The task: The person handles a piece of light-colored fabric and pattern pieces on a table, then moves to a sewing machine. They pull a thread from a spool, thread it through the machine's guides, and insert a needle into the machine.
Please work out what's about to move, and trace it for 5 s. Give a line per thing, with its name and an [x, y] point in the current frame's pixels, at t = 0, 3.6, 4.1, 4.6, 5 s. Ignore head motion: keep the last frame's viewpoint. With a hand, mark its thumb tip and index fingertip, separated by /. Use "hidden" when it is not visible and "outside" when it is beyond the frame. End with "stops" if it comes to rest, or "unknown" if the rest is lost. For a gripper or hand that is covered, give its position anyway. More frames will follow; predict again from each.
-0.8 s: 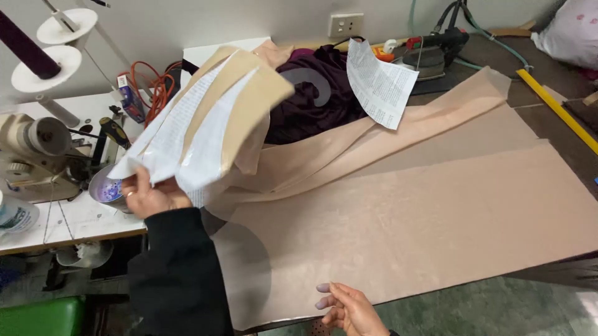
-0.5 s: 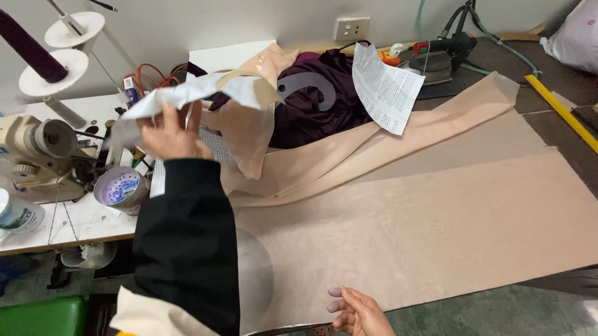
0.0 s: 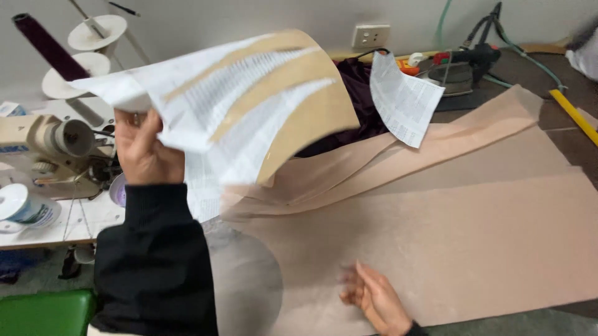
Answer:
tan and white slashed paper pattern: [238, 101] [251, 178] stops
shiny peach fabric strip: [273, 166] [273, 166] [270, 80] [92, 1] [21, 241]
right hand: [359, 265]/[341, 267] [308, 72]/[311, 71] [315, 101]/[318, 101] outside outside

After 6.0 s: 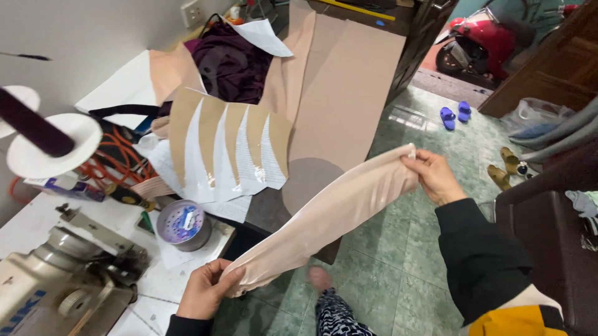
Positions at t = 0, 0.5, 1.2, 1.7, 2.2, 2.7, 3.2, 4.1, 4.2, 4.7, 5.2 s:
shiny peach fabric strip: [322, 219] [395, 169] [426, 99] [418, 88] [399, 86] [400, 83] [389, 87] [379, 133] [375, 149] [373, 233] [336, 278]
left hand: [241, 268]/[237, 277] [318, 217]/[314, 209] [375, 148]/[377, 151] [389, 130]/[391, 135] [382, 124]/[382, 128] [384, 120]/[385, 123] [384, 139]/[382, 141] [393, 200]/[392, 203] [397, 224]/[396, 228] outside outside
right hand: [403, 160]/[400, 158] [457, 116]/[453, 121] [463, 57]/[462, 61] [437, 54]/[437, 56] [412, 52]/[411, 54] [411, 48]/[411, 51] [400, 38]/[397, 39] [373, 64]/[366, 65] [368, 75]/[362, 77] [348, 132]/[338, 133] [305, 178]/[297, 181]

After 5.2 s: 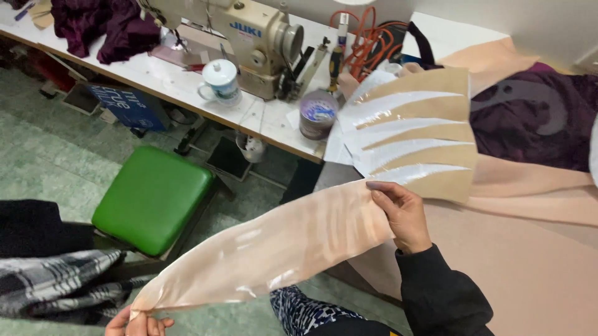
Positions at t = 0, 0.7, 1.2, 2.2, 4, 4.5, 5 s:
shiny peach fabric strip: [271, 247] [257, 138] [277, 101] [244, 98] [263, 82] [289, 125] [378, 28]
left hand: [140, 312]/[132, 304] [160, 161]/[156, 161] [197, 102]/[190, 105] [209, 112]/[216, 99] unknown
right hand: [373, 193]/[369, 184] [369, 147]/[368, 139] [380, 166]/[388, 154] [330, 138]/[334, 130] [313, 132]/[323, 123] [326, 140]/[323, 141] [348, 71]/[359, 74]

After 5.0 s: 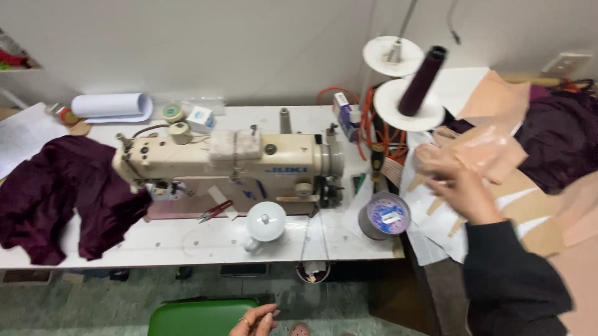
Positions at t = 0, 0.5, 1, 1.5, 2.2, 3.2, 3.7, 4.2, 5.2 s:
shiny peach fabric strip: [475, 154] [426, 164] stops
fine pale thread with hand needle: hidden hidden [261, 148] [272, 164] [264, 179] [302, 167] [344, 168] [357, 161] [349, 149]
left hand: [272, 314]/[276, 306] [244, 316]/[250, 307] [231, 291]/[240, 281] [251, 198]/[254, 188] [255, 201]/[255, 202] [259, 190]/[269, 183] [307, 181]/[316, 177] [298, 159]/[309, 156] [265, 162]/[266, 163]
right hand: [425, 184]/[430, 179] [263, 152]/[264, 147] [264, 146]/[266, 147] [276, 165]/[278, 169] [268, 169]/[269, 172] [321, 158]/[322, 161] [366, 160]/[364, 167] [410, 168]/[404, 170] [465, 132]/[460, 136]

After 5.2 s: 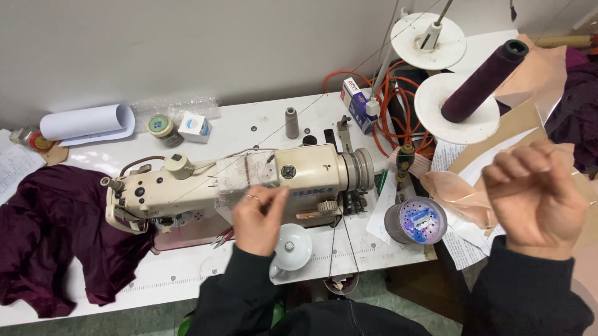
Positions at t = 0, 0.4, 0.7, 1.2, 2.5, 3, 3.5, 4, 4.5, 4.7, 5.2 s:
fine pale thread with hand needle: [392, 175] [397, 161] [399, 162] [405, 159] [429, 170] [327, 175] [259, 190] [264, 175] [258, 168] [251, 178] [308, 154]
left hand: [287, 192]/[286, 191] [261, 166]/[257, 158] [270, 159]/[269, 147] [280, 144]/[276, 148] [292, 159]/[288, 159] [252, 169]/[252, 167] [247, 212]/[247, 207] [238, 212]/[238, 207] [220, 218]/[217, 214] [224, 221]/[221, 217] [264, 186]/[257, 180]
right hand: [552, 152]/[547, 159] [588, 138]/[584, 136] [587, 134]/[581, 138] [585, 134]/[579, 139] unknown

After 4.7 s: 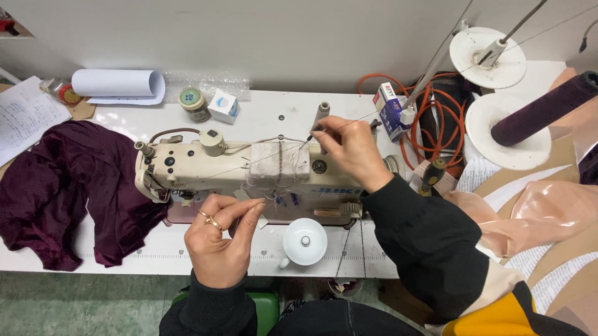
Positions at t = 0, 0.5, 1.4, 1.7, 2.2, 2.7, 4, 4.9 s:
fine pale thread with hand needle: [290, 166] [360, 152] [557, 168] [589, 174] outside outside outside [525, 290]
left hand: [260, 205]/[259, 200] [318, 177]/[314, 169] [471, 136]/[466, 136] [532, 137]/[524, 135] outside outside [564, 322]/[570, 298] [518, 279]/[524, 298]
right hand: [314, 134]/[313, 132] [405, 136]/[403, 131] outside outside outside outside outside [591, 310]/outside

